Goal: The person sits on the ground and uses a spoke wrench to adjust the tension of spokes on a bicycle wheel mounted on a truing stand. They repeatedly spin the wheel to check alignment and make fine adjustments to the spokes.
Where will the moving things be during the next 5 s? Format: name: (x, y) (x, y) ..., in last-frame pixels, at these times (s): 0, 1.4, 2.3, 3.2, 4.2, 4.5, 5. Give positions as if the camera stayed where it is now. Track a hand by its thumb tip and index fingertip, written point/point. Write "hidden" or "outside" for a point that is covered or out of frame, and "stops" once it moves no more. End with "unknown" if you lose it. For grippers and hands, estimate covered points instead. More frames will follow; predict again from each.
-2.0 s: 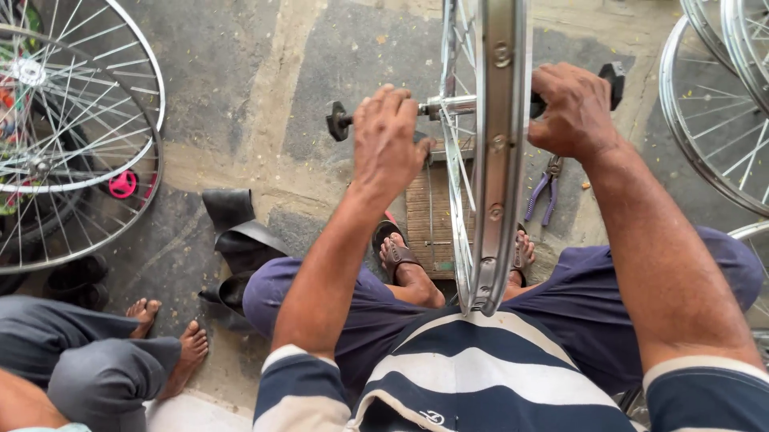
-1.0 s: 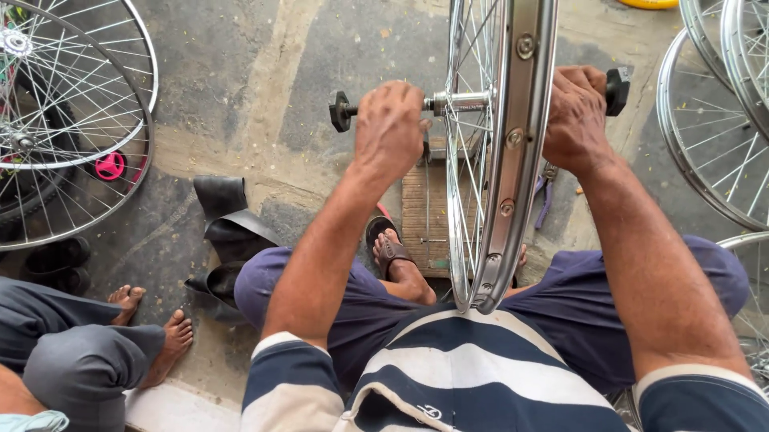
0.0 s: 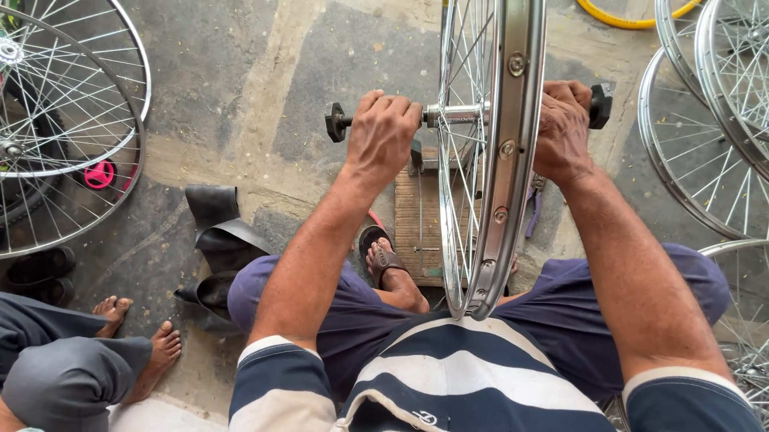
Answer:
silver spoked bicycle wheel: (487, 114) (461, 97) (454, 100) (474, 148) (459, 102) stops
black truing stand screw knob: (598, 106) (598, 106) (598, 106) hidden (581, 87) (580, 90) (577, 94)
left hand: (406, 112)/(411, 112) (421, 200)/(422, 201) (408, 229)/(412, 216) (488, 320)/(425, 222) (366, 90)/(341, 70) (363, 89)/(352, 89) (359, 93)/(350, 94)
right hand: (514, 115)/(514, 114) (505, 100)/(500, 88) (453, 251)/(466, 206) (435, 263)/(455, 212) (550, 81)/(571, 76) (540, 70)/(568, 59) (529, 92)/(563, 69)

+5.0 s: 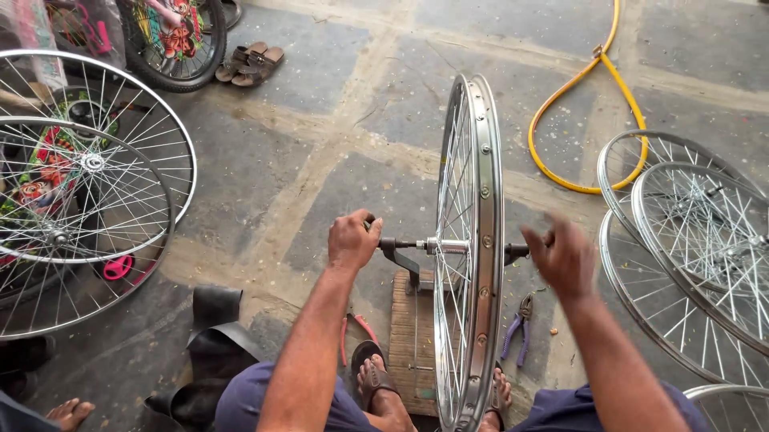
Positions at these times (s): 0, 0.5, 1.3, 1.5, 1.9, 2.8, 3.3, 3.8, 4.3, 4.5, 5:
silver spoked bicycle wheel: (466, 246) (466, 246) (466, 246) (466, 246) (466, 246) (466, 246) (466, 246) (466, 246) (466, 246) (466, 246) (449, 247)
black truing stand screw knob: (550, 245) (553, 243) (554, 239) (557, 230) (568, 218) (562, 226) (557, 235) (551, 231) (556, 238) (557, 240) (548, 240)
left hand: (380, 220)/(372, 220) (379, 220)/(371, 219) (380, 216)/(372, 214) (382, 218)/(373, 216) (382, 212)/(375, 210) (380, 213)/(373, 211) (382, 215)/(375, 215) (383, 213)/(376, 212) (386, 211)/(372, 203) (427, 210)/(405, 183) (428, 193)/(431, 190)
right hand: (515, 235)/(539, 220) (521, 234)/(545, 214) (523, 235)/(540, 212) (534, 207)/(543, 200) (546, 211)/(548, 189) (542, 210)/(545, 209) (528, 218)/(539, 202) (519, 223)/(538, 205) (554, 226)/(546, 225) (558, 222)/(542, 225) (552, 234)/(542, 221)

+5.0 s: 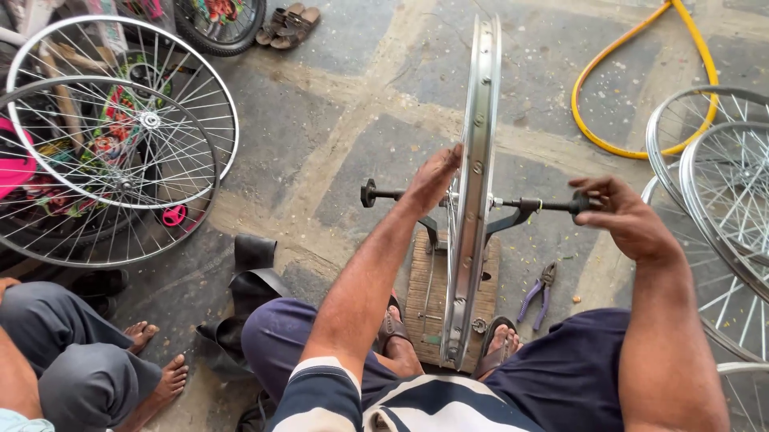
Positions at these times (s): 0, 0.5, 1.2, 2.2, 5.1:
silver spoked bicycle wheel: (472, 200) (465, 191) (390, 175) outside (691, 151)
black truing stand screw knob: (580, 206) (570, 209) (603, 192) stops
left hand: (457, 151)/(463, 155) (447, 155)/(448, 156) (414, 107)/(428, 101) (425, 186)/(403, 181) (434, 164)/(415, 158)
right hand: (586, 200)/(577, 188) (576, 204)/(571, 189) (435, 308)/(478, 250) (711, 250)/(768, 258) outside

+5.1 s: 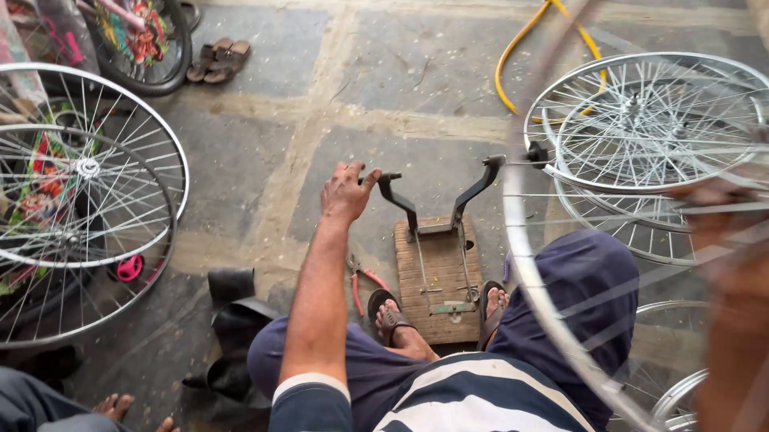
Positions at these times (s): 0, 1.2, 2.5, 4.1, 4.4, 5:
silver spoked bicycle wheel: (703, 192) (501, 127) (501, 63) (455, 166) (461, 165) (461, 170)
left hand: (381, 170)/(361, 170) (362, 191)/(323, 186) (562, 301)/(538, 281) (406, 183)/(398, 177) stops
right hand: (760, 196)/(718, 175) (533, 137)/(507, 129) (500, 79)/(479, 73) (463, 180)/(458, 186) (456, 182)/(458, 182) (451, 183)/(455, 183)

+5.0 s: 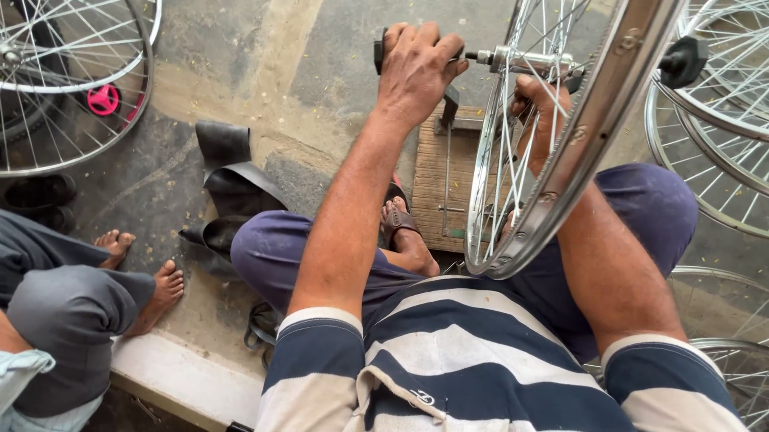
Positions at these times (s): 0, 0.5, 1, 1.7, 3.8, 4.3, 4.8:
silver spoked bicycle wheel: (550, 66) (545, 59) (539, 78) (526, 93) hidden hidden hidden
left hand: (465, 64)/(455, 51) (473, 63)/(458, 49) (482, 12)/(490, 2) (519, 78)/(508, 51) unknown
right hand: (524, 79)/(527, 77) (521, 78)/(511, 82) (502, 110)/(507, 107) (511, 109)/(502, 102) (491, 228)/(488, 223) (491, 226)/(484, 220) (490, 234)/(485, 235)

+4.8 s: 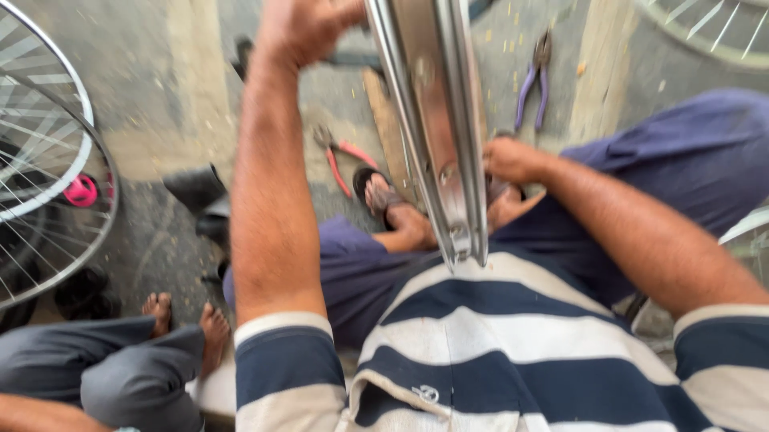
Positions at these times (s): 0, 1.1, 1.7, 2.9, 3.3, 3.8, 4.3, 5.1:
silver spoked bicycle wheel: hidden outside outside (378, 10) (383, 6) (343, 10) stops
right hand: (478, 164)/(475, 165) outside outside outside outside outside outside outside

